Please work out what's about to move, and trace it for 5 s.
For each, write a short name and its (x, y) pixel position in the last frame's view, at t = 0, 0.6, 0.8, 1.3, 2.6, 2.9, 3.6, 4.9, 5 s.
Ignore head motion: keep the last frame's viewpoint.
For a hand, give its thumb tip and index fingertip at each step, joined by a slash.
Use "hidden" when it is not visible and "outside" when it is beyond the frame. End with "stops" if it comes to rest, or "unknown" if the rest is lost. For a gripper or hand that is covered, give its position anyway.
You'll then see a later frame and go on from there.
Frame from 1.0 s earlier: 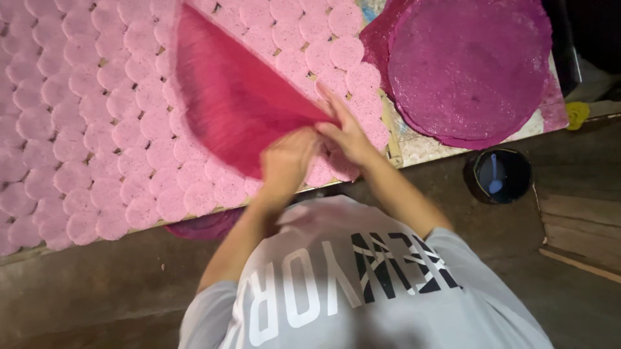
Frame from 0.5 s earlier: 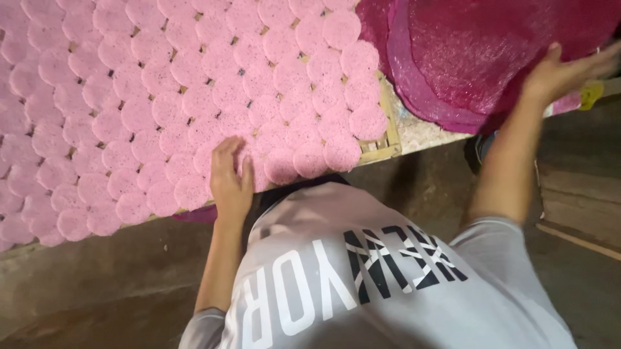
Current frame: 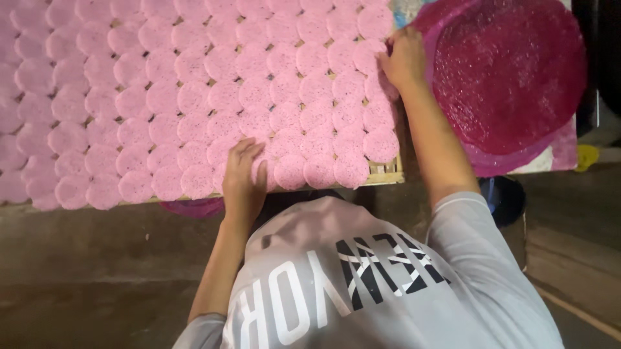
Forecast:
pink round cracker disc: hidden hidden hidden hidden outside outside (207, 206) (425, 93) (416, 92)
left hand: (263, 164)/(260, 145) (212, 188)/(206, 171) (155, 233)/(145, 221) outside outside outside (121, 227)/(144, 214) (419, 97)/(425, 86) (423, 96)/(428, 82)
right hand: (379, 53)/(390, 46) (400, 41)/(406, 31) (374, 51)/(397, 33) (123, 149)/(113, 135) outside outside (162, 237)/(167, 232) (446, 91)/(462, 75) (442, 92)/(460, 73)

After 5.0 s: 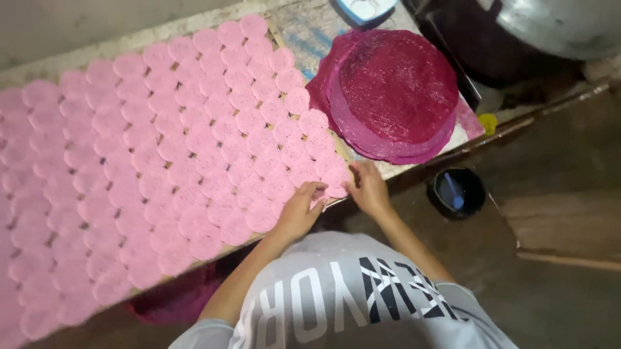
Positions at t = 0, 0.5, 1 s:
pink round cracker disc: (337, 180) (328, 197) (328, 197)
left hand: (322, 201)/(323, 188) (139, 264)/(113, 279) outside
right hand: (347, 184)/(354, 166) (328, 173)/(327, 161) (241, 312)/(236, 303)

